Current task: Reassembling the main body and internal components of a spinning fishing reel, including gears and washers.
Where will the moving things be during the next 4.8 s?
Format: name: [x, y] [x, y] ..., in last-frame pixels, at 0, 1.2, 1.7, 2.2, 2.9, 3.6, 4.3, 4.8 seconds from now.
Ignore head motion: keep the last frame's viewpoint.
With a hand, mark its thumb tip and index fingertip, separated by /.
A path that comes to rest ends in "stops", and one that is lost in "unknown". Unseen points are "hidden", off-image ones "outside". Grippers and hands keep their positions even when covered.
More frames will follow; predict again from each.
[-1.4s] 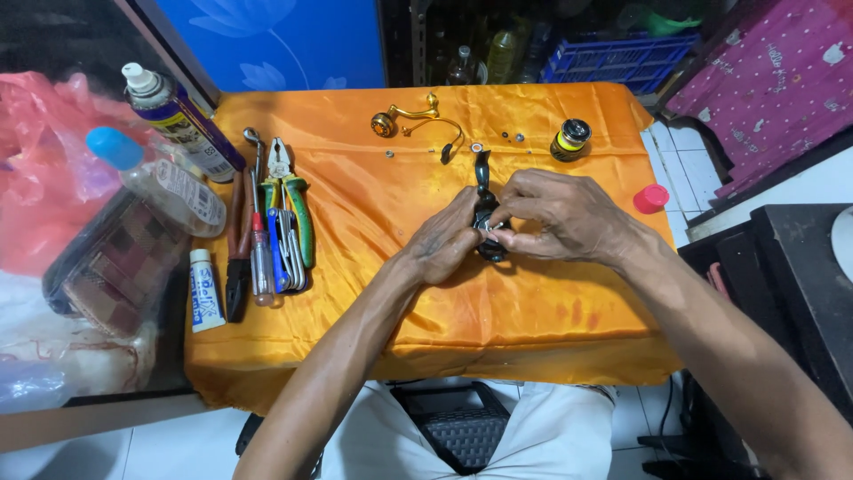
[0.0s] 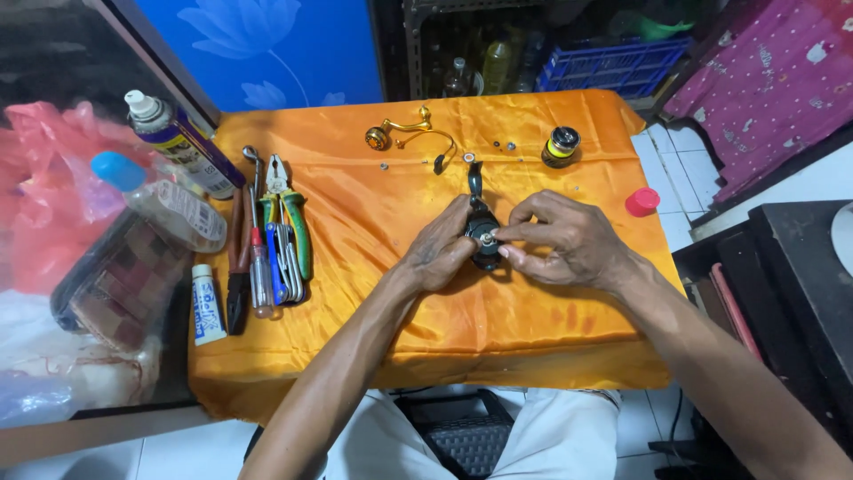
right hand: [504, 249]/[496, 239] [488, 243]/[487, 234] [505, 242]/[492, 229] [508, 263]/[497, 250] [513, 261]/[502, 250] [493, 248]/[489, 237] [500, 244]/[494, 229] [501, 249]/[502, 222]

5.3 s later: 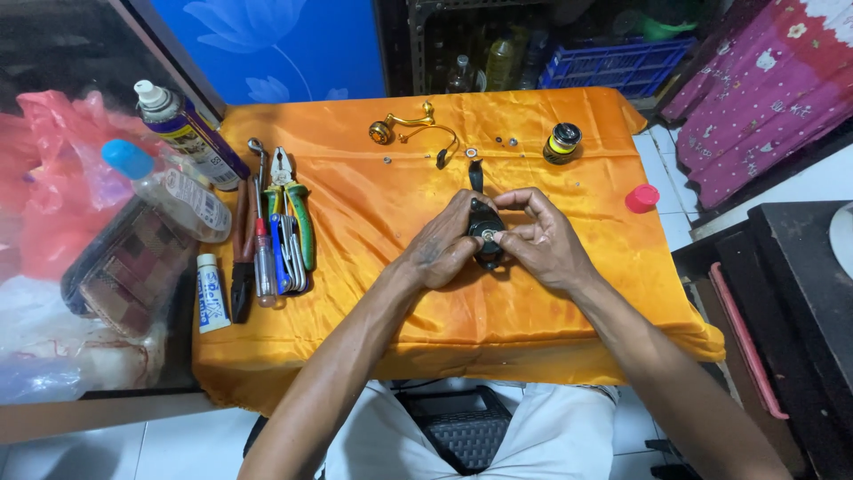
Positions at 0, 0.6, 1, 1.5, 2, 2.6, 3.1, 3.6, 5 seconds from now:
left hand: [482, 244]/[498, 207] [482, 239]/[471, 183] [480, 238]/[476, 221] [492, 237]/[496, 231] [491, 234]/[499, 228] [486, 233]/[494, 230] [489, 230]/[499, 218] [490, 257]/[487, 211] [436, 204]/[450, 188]

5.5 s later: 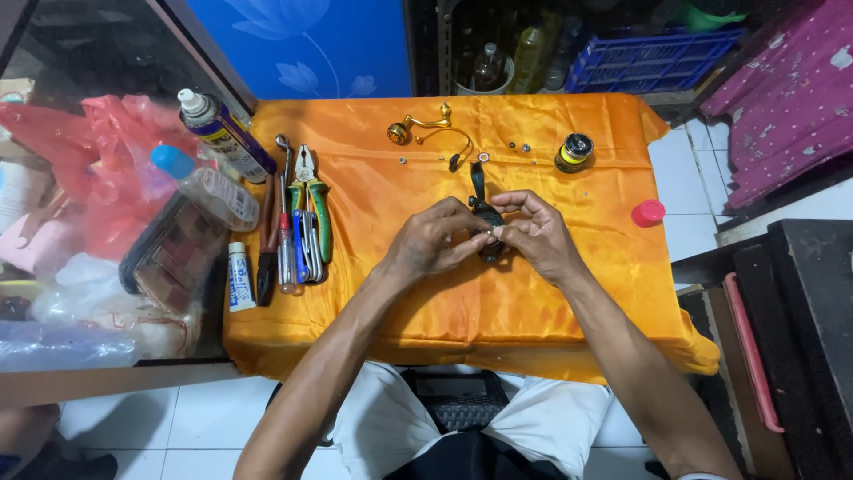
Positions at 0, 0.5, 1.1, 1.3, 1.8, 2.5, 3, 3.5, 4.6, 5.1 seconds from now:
left hand: [487, 235]/[487, 229] [490, 240]/[490, 229] [488, 240]/[488, 231] [488, 237]/[487, 227] [481, 258]/[481, 216] [488, 260]/[486, 230] [490, 236]/[485, 227] stops

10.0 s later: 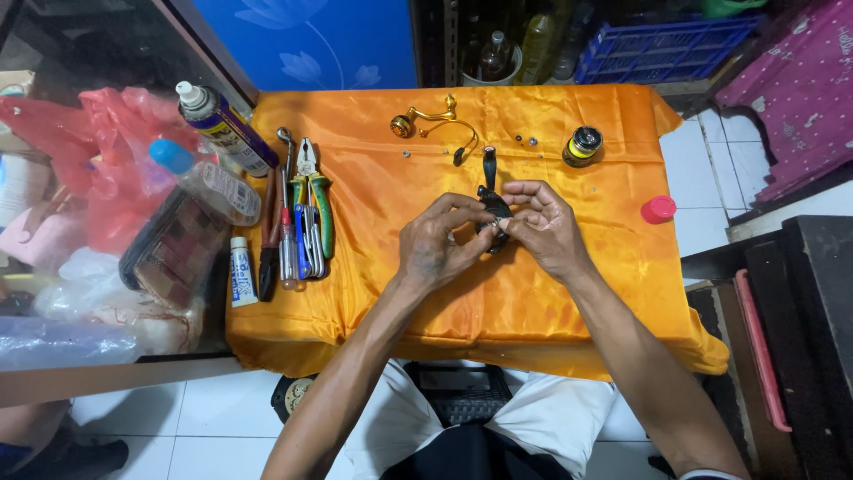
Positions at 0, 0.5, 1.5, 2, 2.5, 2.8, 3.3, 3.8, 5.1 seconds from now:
left hand: [493, 228]/[492, 219] [492, 229]/[493, 218] [493, 231]/[494, 215] [491, 228]/[493, 218] [485, 230]/[491, 218] [484, 228]/[493, 219] [484, 232]/[486, 223] [489, 231]/[495, 219] [485, 265]/[467, 186]

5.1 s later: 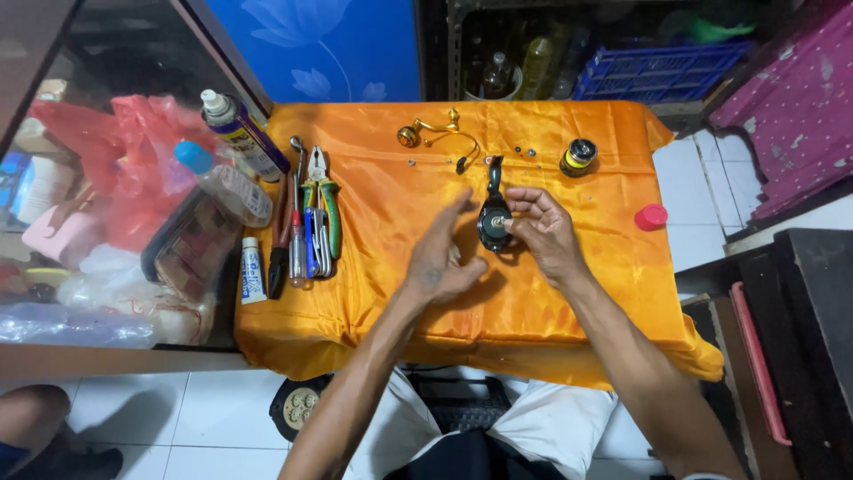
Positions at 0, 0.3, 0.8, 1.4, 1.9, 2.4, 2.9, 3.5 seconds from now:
black spinning reel body: [494, 220] [479, 233] [454, 258] [447, 290] [447, 296] stops
left hand: [484, 265]/[468, 190] [509, 265]/[463, 200] [461, 294]/[463, 239] [461, 311]/[463, 276] [463, 323]/[465, 285] stops
right hand: [503, 224]/[510, 193] [491, 239]/[501, 206] [474, 292]/[486, 256] [459, 306]/[454, 282] [461, 306]/[453, 297] [463, 305]/[459, 301] [456, 305]/[454, 303] [452, 304]/[450, 301]

